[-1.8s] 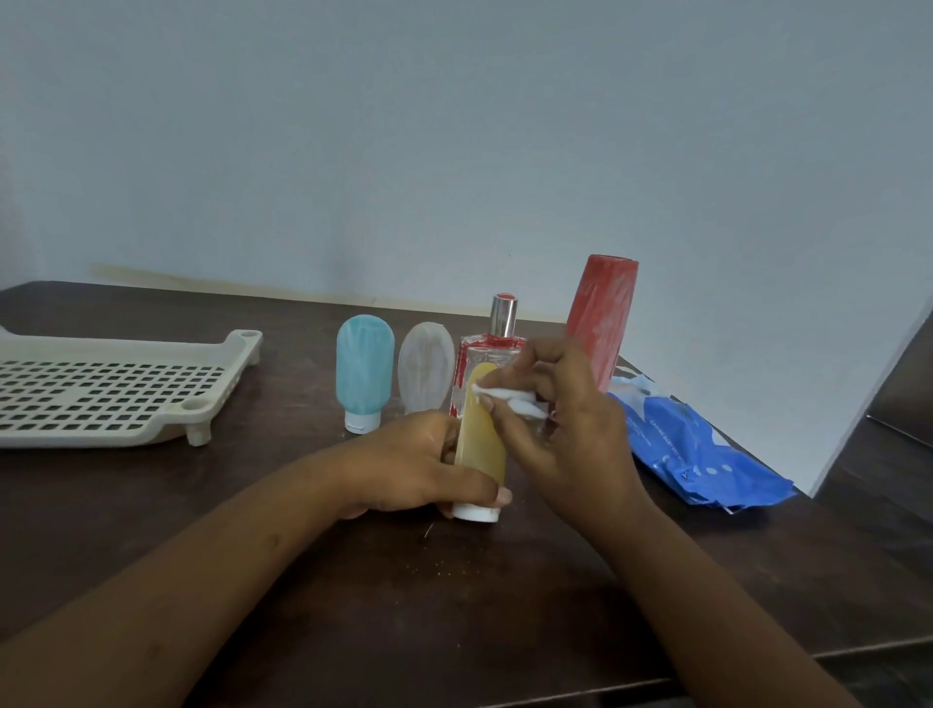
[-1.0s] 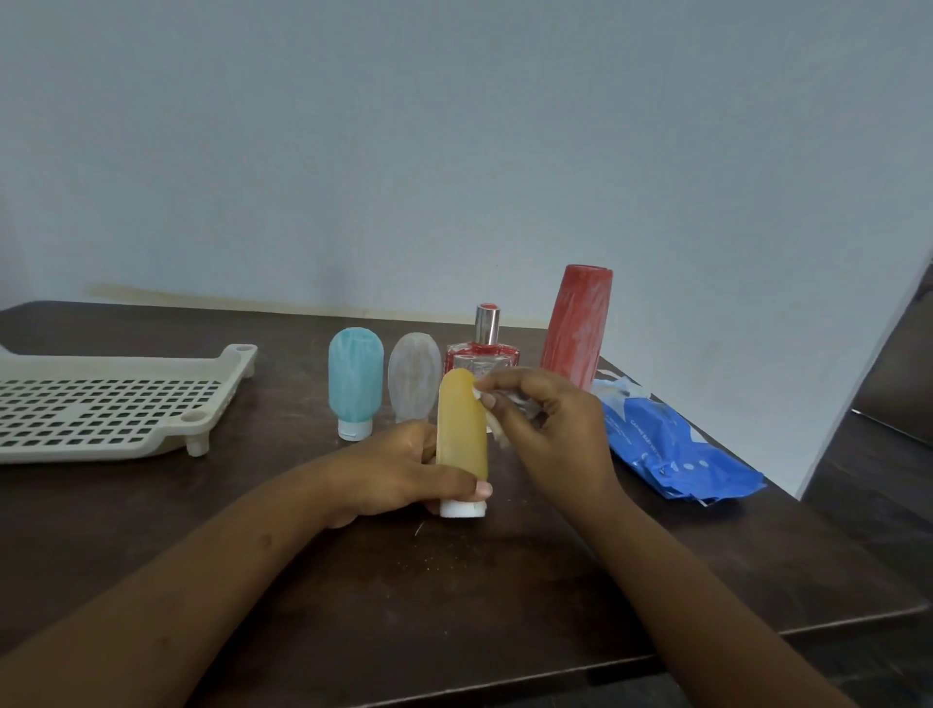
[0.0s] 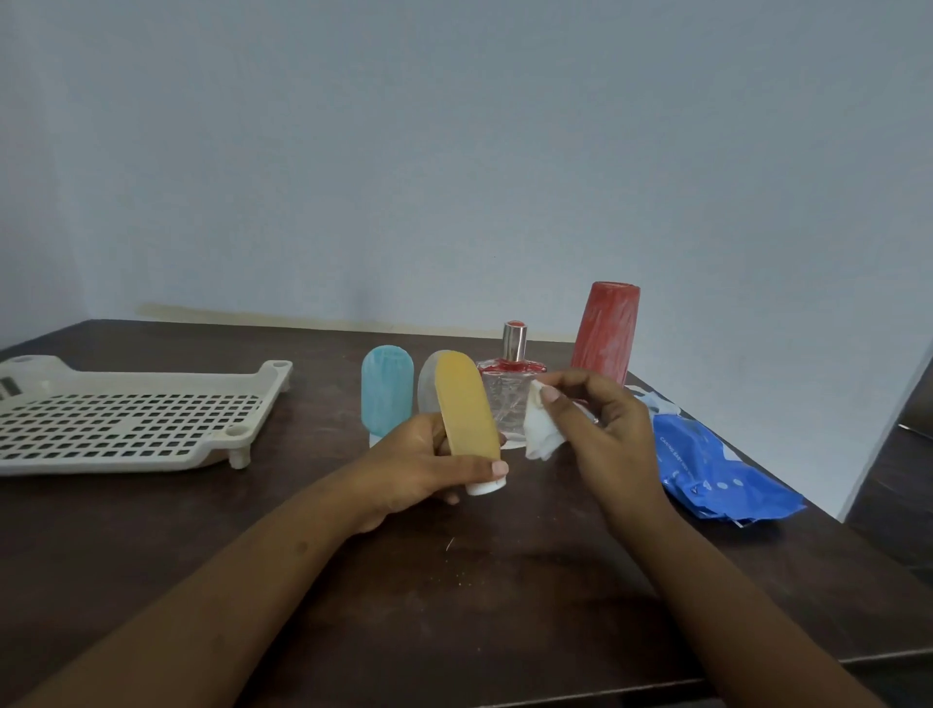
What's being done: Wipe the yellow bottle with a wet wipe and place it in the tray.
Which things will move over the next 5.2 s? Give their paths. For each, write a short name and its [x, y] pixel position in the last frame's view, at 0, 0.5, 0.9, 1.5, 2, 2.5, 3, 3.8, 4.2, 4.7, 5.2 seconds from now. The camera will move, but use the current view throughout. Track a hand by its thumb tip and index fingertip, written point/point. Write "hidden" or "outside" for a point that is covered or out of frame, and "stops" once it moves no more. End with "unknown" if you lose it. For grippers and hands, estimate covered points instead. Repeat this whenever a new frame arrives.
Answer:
yellow bottle with white cap: [468, 422] [484, 411] [478, 404] [487, 392] [451, 403] [425, 394] [426, 393] [448, 400] stops
white wet wipe: [542, 423] [536, 444] [511, 443] [528, 462] [526, 455] [492, 460] [456, 428] [518, 425] [519, 427] [518, 432] [525, 446]
left hand: [508, 458]/[495, 424] [525, 460]/[489, 401] [535, 457]/[468, 387] [529, 436]/[499, 368] [419, 355]/[483, 401] [395, 360]/[433, 357] [408, 360]/[436, 361] [427, 366]/[469, 406] [434, 368]/[468, 406] [445, 370]/[466, 405] [439, 372]/[460, 410]
right hand: [544, 391]/[539, 379] [548, 411]/[520, 410] [509, 406]/[485, 448] [515, 389]/[489, 430] [511, 413]/[491, 407] [471, 436]/[467, 411] [469, 445]/[448, 427] [482, 423]/[490, 407] [485, 421]/[500, 404] [490, 422]/[484, 411] [492, 427]/[478, 420]

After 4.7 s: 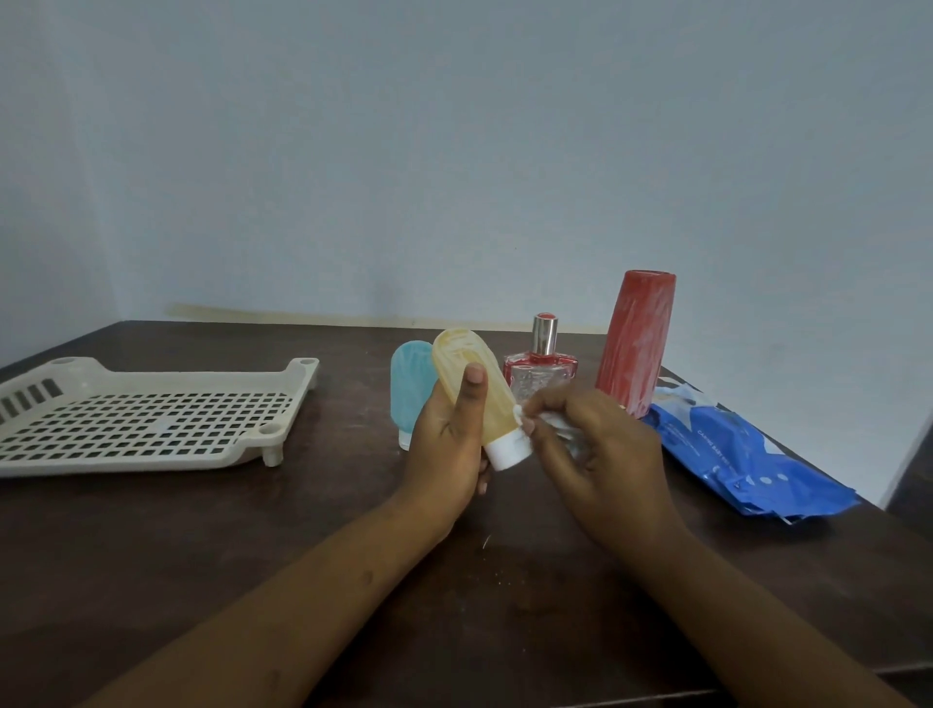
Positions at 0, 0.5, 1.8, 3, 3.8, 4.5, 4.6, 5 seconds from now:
white wet wipe: [555, 428] [562, 442] [557, 427] [567, 423] [558, 441] [532, 450] [532, 451] [532, 459]
left hand: [479, 365]/[498, 400] [473, 367]/[492, 406] [469, 365]/[508, 430] [489, 371]/[521, 352] [452, 357]/[484, 373] [415, 347]/[463, 359] [415, 346]/[471, 358] [433, 352]/[467, 367]
right hand: [526, 418]/[519, 407] [528, 423]/[512, 415] [527, 420]/[526, 404] [537, 413]/[546, 394] [529, 421]/[549, 403] [514, 428]/[509, 408] stops

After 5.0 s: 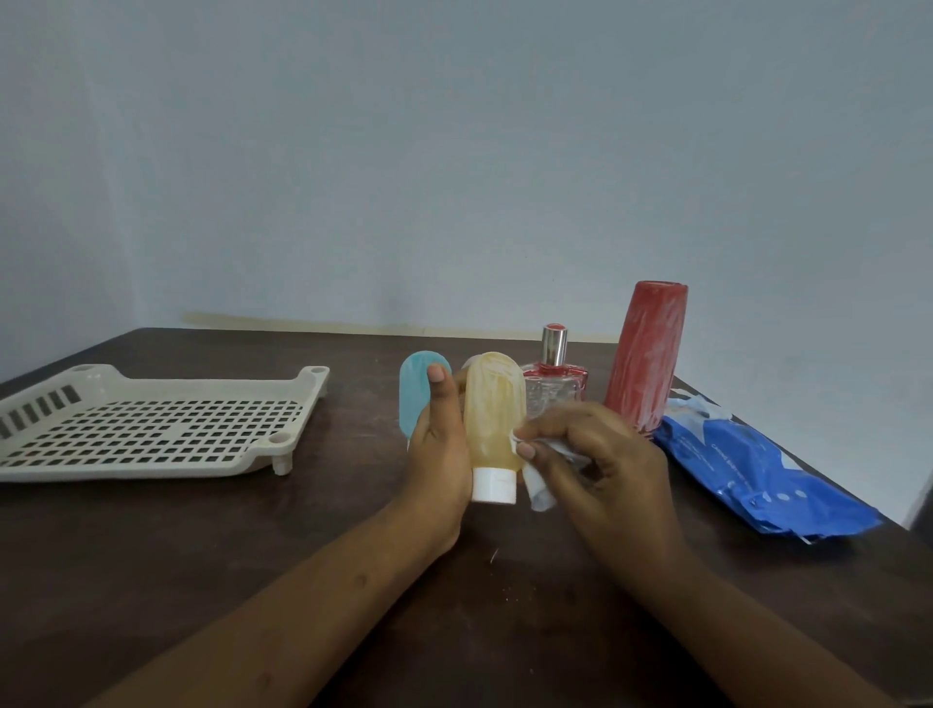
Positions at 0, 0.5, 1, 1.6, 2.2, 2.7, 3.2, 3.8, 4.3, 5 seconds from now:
yellow bottle with white cap: [494, 426] [504, 432] [506, 431] [505, 428] [506, 429] [502, 430] [505, 435] [502, 430] [512, 450] [515, 467]
white wet wipe: [541, 470] [544, 473] [543, 457] [559, 438] [557, 444] [542, 455] [539, 466] [534, 478] [538, 450] [513, 429]
left hand: [441, 362]/[476, 376] [479, 387]/[487, 386] [478, 383]/[484, 370] [457, 373]/[481, 372] [465, 367]/[502, 384] [465, 367]/[497, 383] [478, 381]/[497, 387] [486, 374]/[477, 337] [481, 384]/[507, 384] [513, 408]/[549, 387]
right hand: [528, 439]/[515, 426] [513, 461]/[496, 446] [505, 462]/[529, 430] [525, 437]/[547, 414] [548, 425]/[539, 403] [535, 437]/[523, 424] [515, 470]/[516, 449] [509, 478]/[511, 456] [520, 444]/[508, 427] [542, 451]/[513, 423]

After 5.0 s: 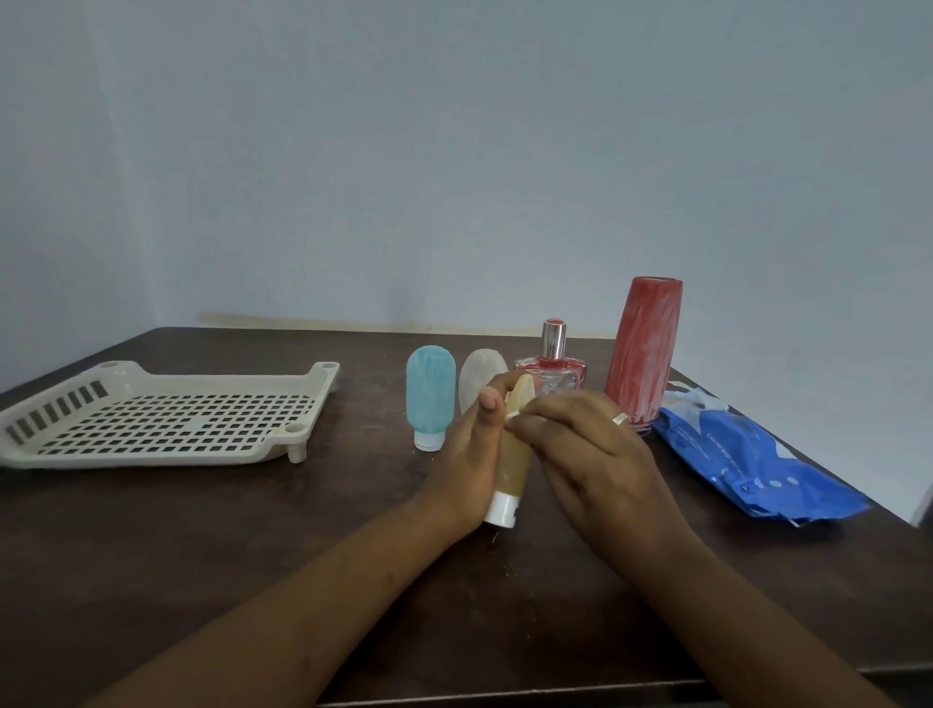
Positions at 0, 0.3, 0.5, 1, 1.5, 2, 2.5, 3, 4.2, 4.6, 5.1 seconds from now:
yellow bottle with white cap: [513, 451] [509, 449] [505, 452] [528, 466] [526, 458] [512, 442] [501, 434] [504, 437] [506, 447] [522, 465] [520, 465]
white wet wipe: [513, 418] [503, 425] [499, 431] [537, 434] [573, 437] [566, 441] [549, 447] [553, 440] [555, 430] [580, 417] [585, 421]
left hand: [510, 394]/[547, 378] [489, 377]/[540, 383] [504, 396]/[539, 386] [532, 408]/[565, 390] [549, 392]/[549, 351] [496, 373]/[514, 367] [473, 363]/[499, 380] [480, 364]/[510, 390] [487, 374]/[513, 392] [515, 387]/[545, 411] [513, 387]/[546, 422]
right hand: [540, 438]/[513, 412] [531, 443]/[501, 422] [529, 448]/[498, 425] [566, 400]/[547, 381] [565, 395]/[550, 380] [554, 408]/[546, 393] [541, 431]/[525, 414] [546, 419]/[531, 399] [531, 426]/[559, 408] [556, 407]/[584, 390] [552, 407]/[580, 392]

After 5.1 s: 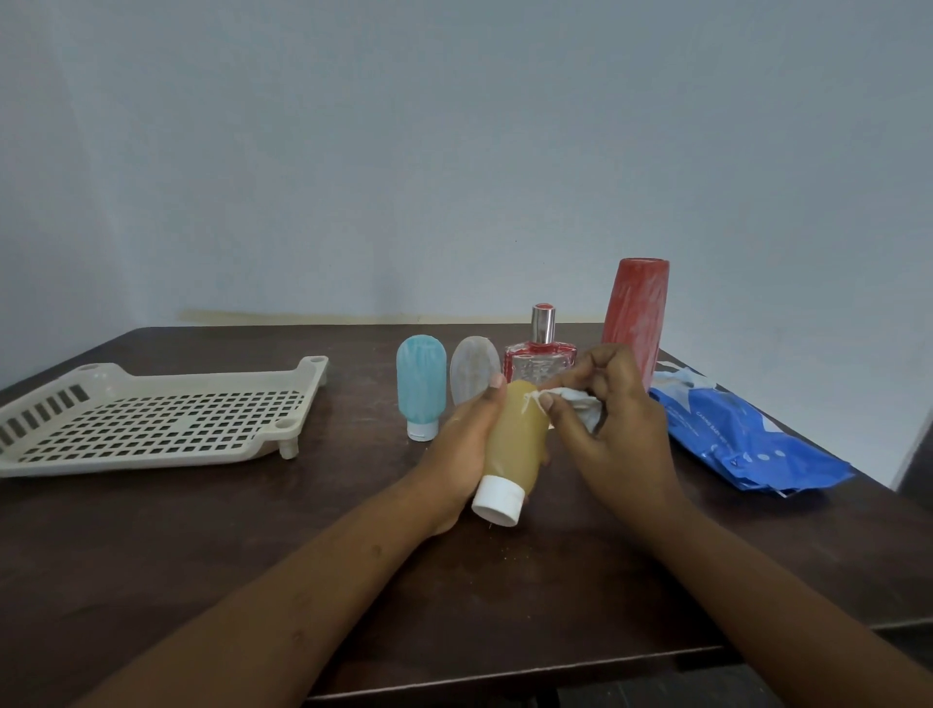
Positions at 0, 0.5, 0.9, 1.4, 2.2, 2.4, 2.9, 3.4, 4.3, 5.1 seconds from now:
yellow bottle with white cap: [515, 451] [505, 452] [514, 450] [487, 422] [518, 446] [510, 447] [512, 449] [515, 446] [495, 414] [487, 406]
white wet wipe: [577, 404] [553, 425] [567, 401] [541, 435] [560, 396] [544, 407] [525, 417] [549, 428] [546, 422] [539, 423]
left hand: [504, 374]/[538, 408] [500, 375]/[530, 407] [511, 373]/[535, 394] [459, 352]/[477, 369] [581, 435]/[561, 373] [580, 459]/[558, 366] [574, 491]/[512, 328] [579, 486]/[508, 318] [503, 384]/[510, 368] [488, 356]/[502, 356]
right hand: [544, 392]/[572, 376] [520, 417]/[546, 396] [540, 392]/[568, 378] [522, 432]/[535, 423] [547, 389]/[527, 368] [542, 401]/[513, 383] [534, 417]/[502, 401] [540, 394]/[514, 387] [525, 416]/[525, 403] [518, 423]/[502, 403]

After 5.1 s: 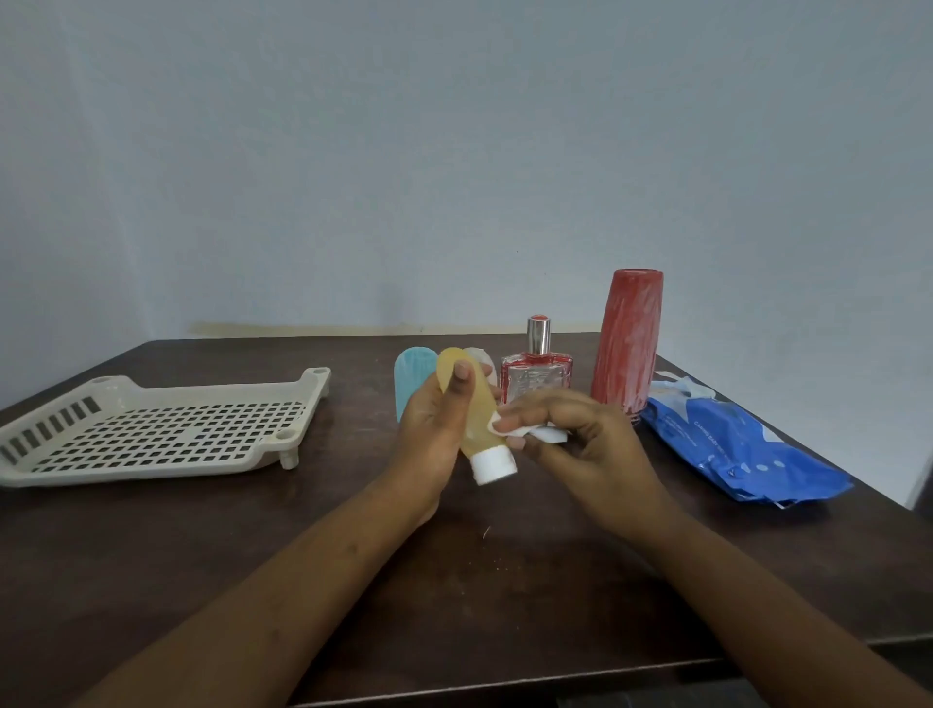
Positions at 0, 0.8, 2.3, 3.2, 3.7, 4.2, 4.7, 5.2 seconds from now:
yellow bottle with white cap: [478, 418] [513, 431] [464, 393] [463, 393] [464, 386] [473, 391] [468, 388] [458, 393]
white wet wipe: [531, 434] [547, 399] [480, 449] [490, 426] [530, 434] [516, 457] [519, 432] [533, 429]
left hand: [476, 369]/[496, 368] [512, 376]/[502, 368] [430, 331]/[427, 317] [420, 342]/[450, 338] [514, 368]/[414, 313] [536, 385]/[428, 311] [530, 392]/[428, 313] [501, 367]/[409, 329]
right hand: [510, 434]/[494, 415] [524, 408]/[507, 377] [491, 457]/[471, 444] [507, 441]/[479, 416] [482, 454]/[494, 407] [499, 432]/[484, 435] [502, 438]/[484, 412] [510, 423]/[507, 410]

